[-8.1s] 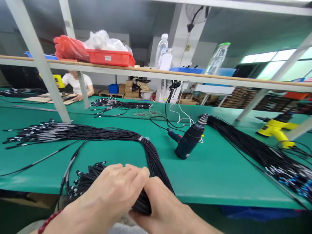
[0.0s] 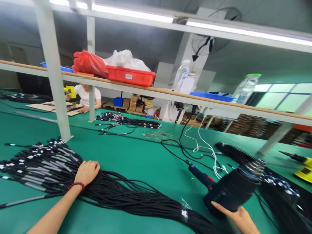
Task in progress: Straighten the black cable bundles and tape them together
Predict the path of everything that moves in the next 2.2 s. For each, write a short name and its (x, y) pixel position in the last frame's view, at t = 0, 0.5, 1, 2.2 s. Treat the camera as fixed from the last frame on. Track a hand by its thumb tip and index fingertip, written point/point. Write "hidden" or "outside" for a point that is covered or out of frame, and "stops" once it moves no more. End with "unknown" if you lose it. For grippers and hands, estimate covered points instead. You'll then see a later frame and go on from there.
long black cable bundle with grey sleeves and clear tape: (144, 201) (143, 202) (139, 201) (174, 214)
dark blue heat gun: (232, 190) (187, 163) (171, 153) (171, 153)
left hand: (99, 164)/(97, 170) (99, 163)/(96, 171) (99, 163)/(96, 171) (100, 212)/(109, 179)
right hand: (214, 200)/(217, 195) (174, 171)/(181, 169) (167, 167)/(174, 163) (206, 226)/(209, 217)

